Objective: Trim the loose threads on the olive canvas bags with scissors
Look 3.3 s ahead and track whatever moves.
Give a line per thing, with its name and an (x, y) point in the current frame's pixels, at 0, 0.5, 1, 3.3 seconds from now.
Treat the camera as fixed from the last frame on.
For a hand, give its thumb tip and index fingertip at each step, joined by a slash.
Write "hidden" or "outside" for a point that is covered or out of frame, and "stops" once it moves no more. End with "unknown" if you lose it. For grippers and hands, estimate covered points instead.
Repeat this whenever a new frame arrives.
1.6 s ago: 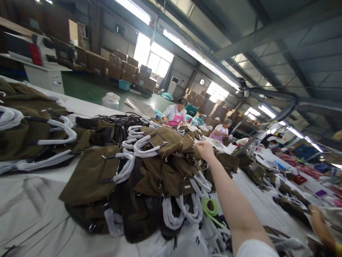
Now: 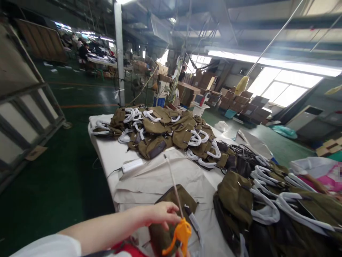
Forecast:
orange tagging gun: hidden hidden (190, 196) (209, 222)
olive canvas bag with white-wrapped handles: (153, 146) (151, 140) (149, 135) (178, 216)
left hand: (180, 214)/(179, 211) (145, 145)/(144, 147) (155, 146)/(154, 146) (161, 209)/(164, 212)

